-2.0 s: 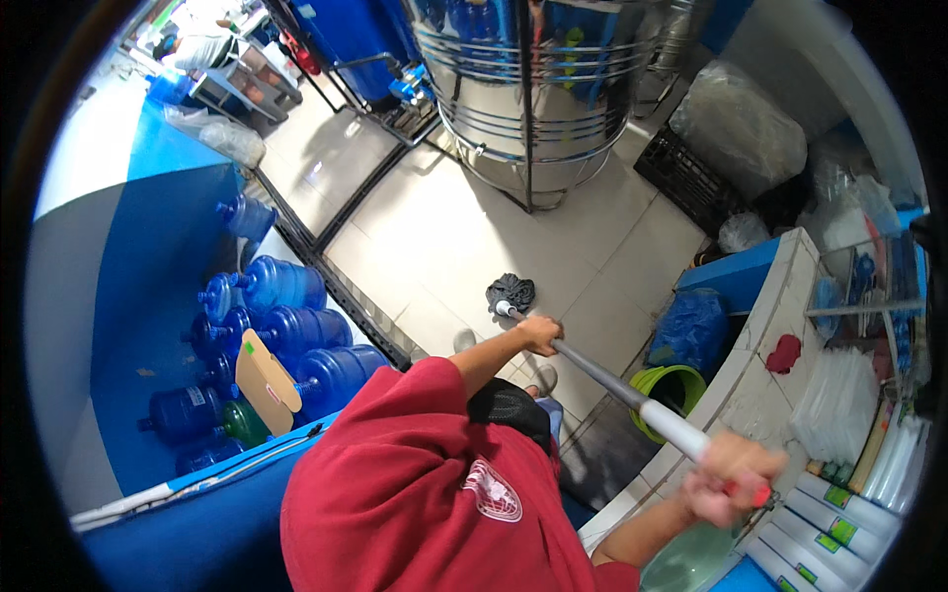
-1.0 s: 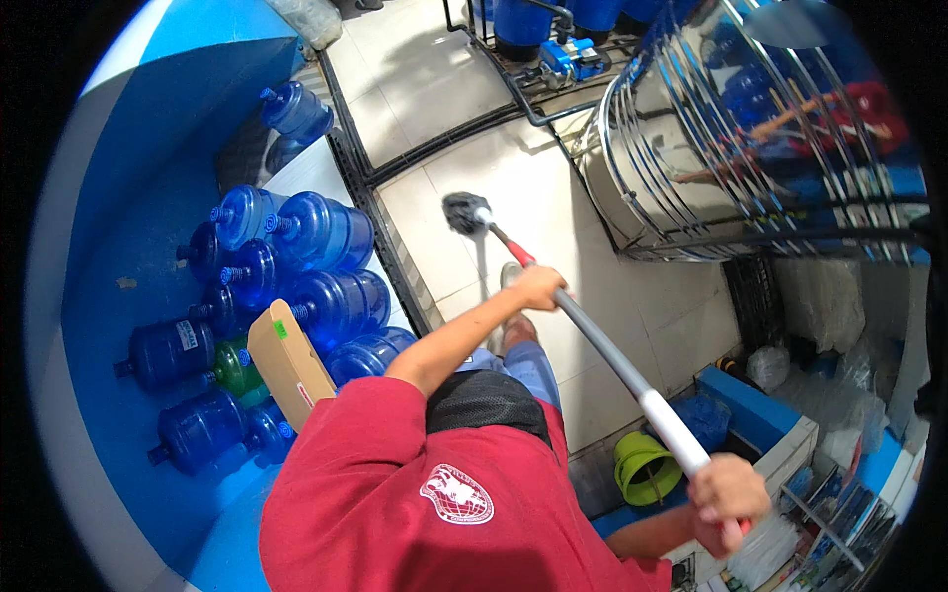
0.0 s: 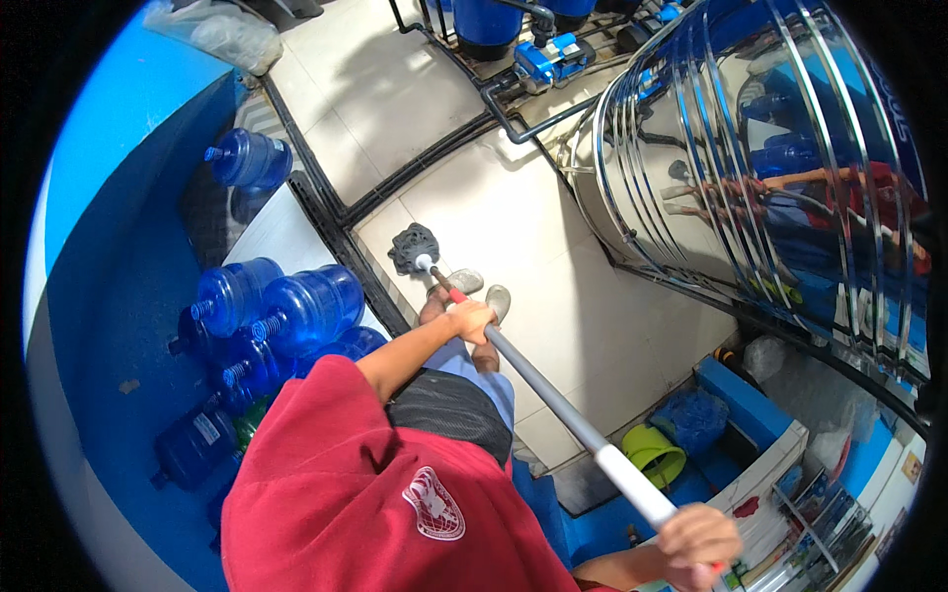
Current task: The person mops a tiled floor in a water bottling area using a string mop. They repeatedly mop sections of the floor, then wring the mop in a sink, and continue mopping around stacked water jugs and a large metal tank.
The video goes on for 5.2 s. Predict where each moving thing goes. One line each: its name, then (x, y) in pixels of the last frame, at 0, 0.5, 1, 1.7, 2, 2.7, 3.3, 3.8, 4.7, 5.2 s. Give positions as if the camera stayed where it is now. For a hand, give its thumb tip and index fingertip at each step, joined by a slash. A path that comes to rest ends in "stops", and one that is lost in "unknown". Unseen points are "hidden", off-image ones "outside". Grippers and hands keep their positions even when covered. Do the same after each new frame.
string mop with grey, white and red handle: (521, 364) (483, 285) (608, 419) (588, 337) (627, 386) (646, 376) (621, 336) (652, 422) (683, 446) (582, 421)
left hand: (494, 339)/(486, 333) (498, 267)/(488, 266) (584, 401)/(590, 393) (548, 297)/(550, 294) (583, 348)/(587, 342) (612, 354)/(620, 348) (588, 316)/(590, 310) (618, 405)/(620, 398) (657, 428)/(657, 421) (548, 391)/(544, 385)
right hand: (707, 574)/(693, 570) outside outside (691, 513)/(687, 509) (707, 573)/(703, 570) (733, 583)/(729, 579) (736, 546)/(730, 546) (764, 577)/(758, 573) (777, 572)/(775, 567) (724, 524)/(720, 523)

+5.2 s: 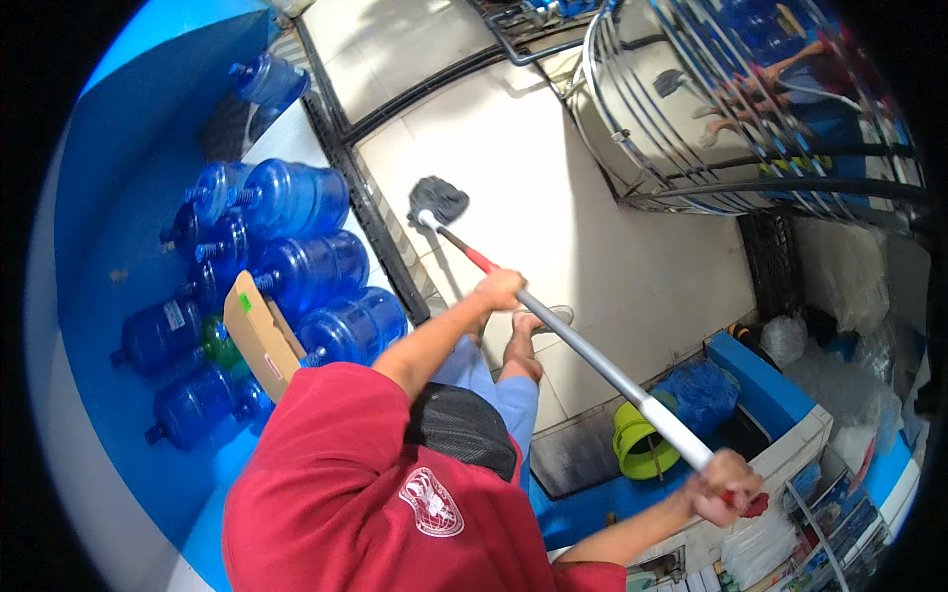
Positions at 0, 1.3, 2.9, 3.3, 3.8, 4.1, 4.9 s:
string mop with grey, white and red handle: (545, 315) (630, 472) (473, 289) (491, 298) (611, 401) (584, 284) (569, 315)
left hand: (519, 301)/(516, 295) (601, 445)/(599, 438) (469, 236)/(468, 228) (490, 241)/(480, 228) (582, 349)/(573, 338) (541, 231)/(548, 218) (549, 296)/(553, 290)
right hand: (738, 489)/(732, 487) outside (511, 534)/(511, 507) (499, 505)/(512, 501) outside (659, 511)/(650, 509) (589, 465)/(606, 451)

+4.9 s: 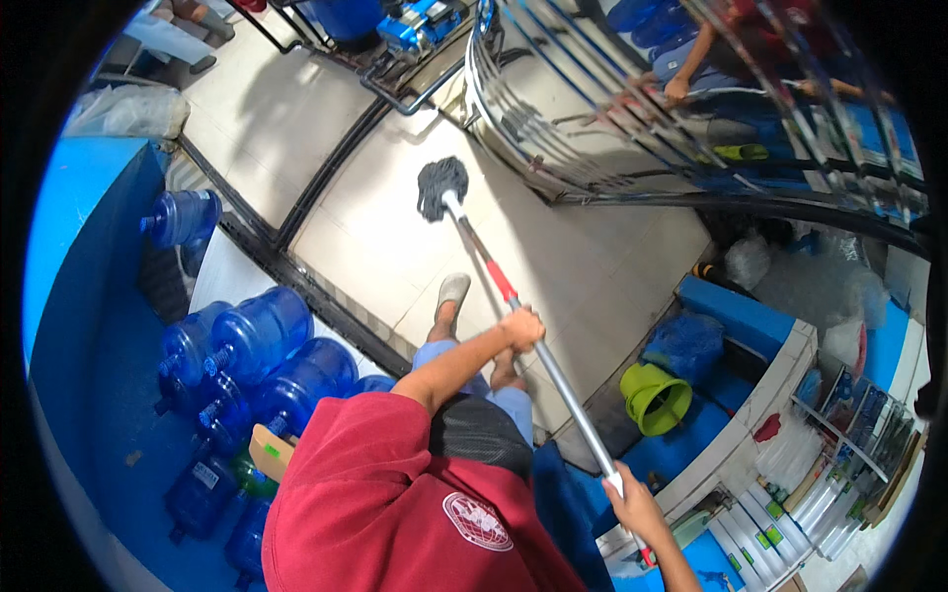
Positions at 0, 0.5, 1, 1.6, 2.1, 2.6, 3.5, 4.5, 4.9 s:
string mop with grey, white and red handle: (548, 361) (527, 308) (630, 425) (573, 330) (565, 371) (461, 356) (254, 143) (185, 100) (227, 109)
left hand: (524, 340)/(525, 333) (503, 275)/(501, 271) (603, 403)/(605, 397) (533, 317)/(544, 288) (531, 336)/(526, 330) (435, 323)/(432, 312) (285, 182)/(282, 180) (237, 157)/(242, 152) (270, 163)/(272, 157)
right hand: (607, 484)/(617, 464) (588, 437)/(589, 401) (676, 530)/(676, 505) (624, 412)/(620, 381) (648, 487)/(639, 436) (639, 551)/(616, 461) (169, 79)/(188, 82) unknown

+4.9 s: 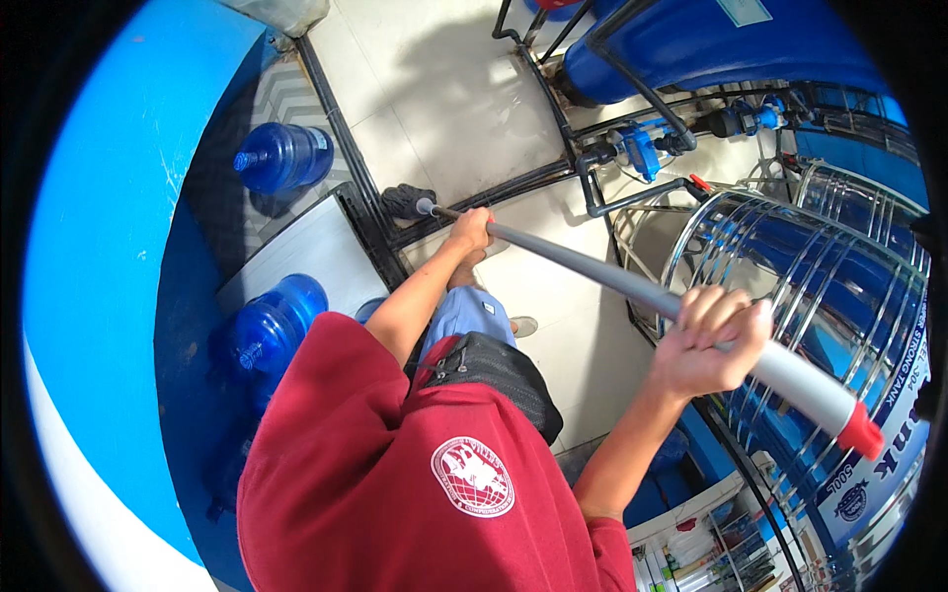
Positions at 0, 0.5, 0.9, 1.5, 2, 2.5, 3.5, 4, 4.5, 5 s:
string mop with grey, white and red handle: (563, 259) (624, 258) (630, 271) (553, 284) (479, 270) (516, 261) (601, 340) (542, 253) (594, 318) (584, 325)
left hand: (489, 234)/(491, 226) (578, 208)/(575, 204) (576, 227)/(581, 219) (500, 256)/(503, 231) (441, 227)/(444, 217) (461, 222)/(462, 211) (581, 277)/(572, 263) (518, 205)/(528, 194) (577, 272)/(566, 262) (572, 279)/(562, 270)
right hand: (773, 313)/(737, 339) (759, 387)/(721, 409) (760, 414)/(733, 427) (674, 364)/(663, 376) (541, 385)/(550, 393) (599, 357)/(593, 368) (641, 459)/(630, 464) (567, 370)/(561, 375) (617, 435)/(606, 440) (602, 429)/(596, 436)

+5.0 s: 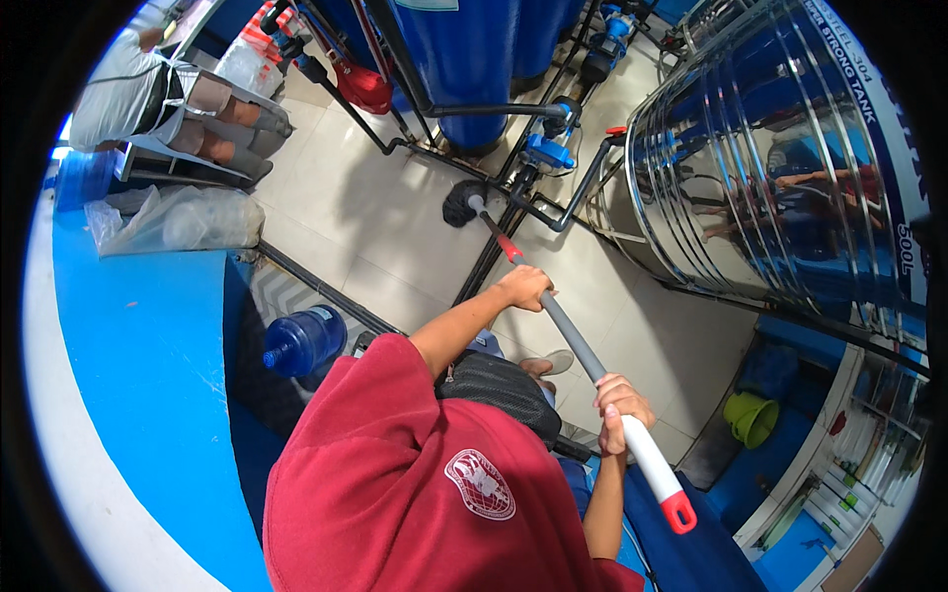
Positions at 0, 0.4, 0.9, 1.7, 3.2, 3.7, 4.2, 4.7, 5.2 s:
string mop with grey, white and red handle: (564, 326) (483, 267) (571, 323) (380, 292) (379, 253) (499, 308) (499, 290) (518, 305) (510, 307)
left hand: (551, 296)/(539, 294) (467, 239)/(462, 232) (553, 309)/(545, 305) (373, 273)/(370, 258) (377, 251)/(365, 226) (480, 277)/(478, 269) (515, 242)/(509, 237) (491, 292)/(492, 285) (480, 311)/(482, 298)
right hand: (605, 402)/(607, 412) (512, 316)/(513, 326) (718, 430)/(710, 438) (402, 365)/(418, 367) (400, 303)/(413, 307) (537, 463)/(581, 465) (441, 457)/(478, 463) (613, 384)/(639, 397) (618, 292)/(631, 323)

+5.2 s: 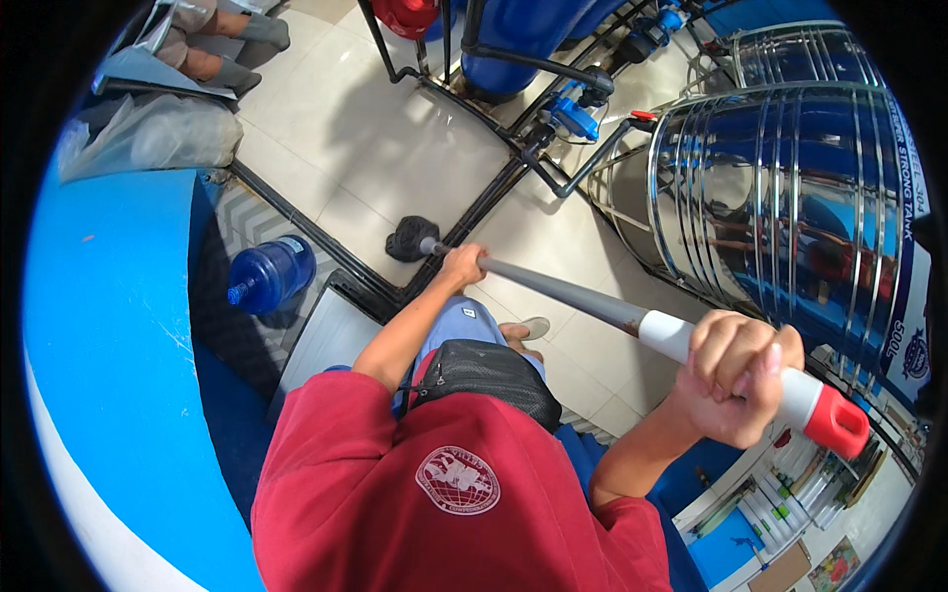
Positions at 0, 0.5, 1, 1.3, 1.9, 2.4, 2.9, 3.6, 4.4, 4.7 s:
string mop with grey, white and red handle: (545, 286) (601, 197) (538, 136) (502, 180) (480, 251) (465, 254) (464, 244) (446, 259) (648, 338) (684, 315)
left hand: (479, 269)/(484, 256) (545, 169)/(537, 168) (513, 161)/(503, 164) (479, 203)/(467, 206) (455, 256)/(444, 251) (450, 258)/(439, 253) (449, 254)/(436, 242) (438, 257)/(424, 246) (571, 284)/(570, 258) (597, 293)/(619, 253)
right hand: (761, 357)/(753, 379) (853, 337)/(805, 287) (553, 8)/(612, 71) (536, 85)/(601, 137) (508, 234)/(533, 264) (481, 252)/(515, 275) (478, 229)/(513, 252) (412, 296)/(462, 307) (867, 540)/(842, 532) (867, 417)/(835, 433)

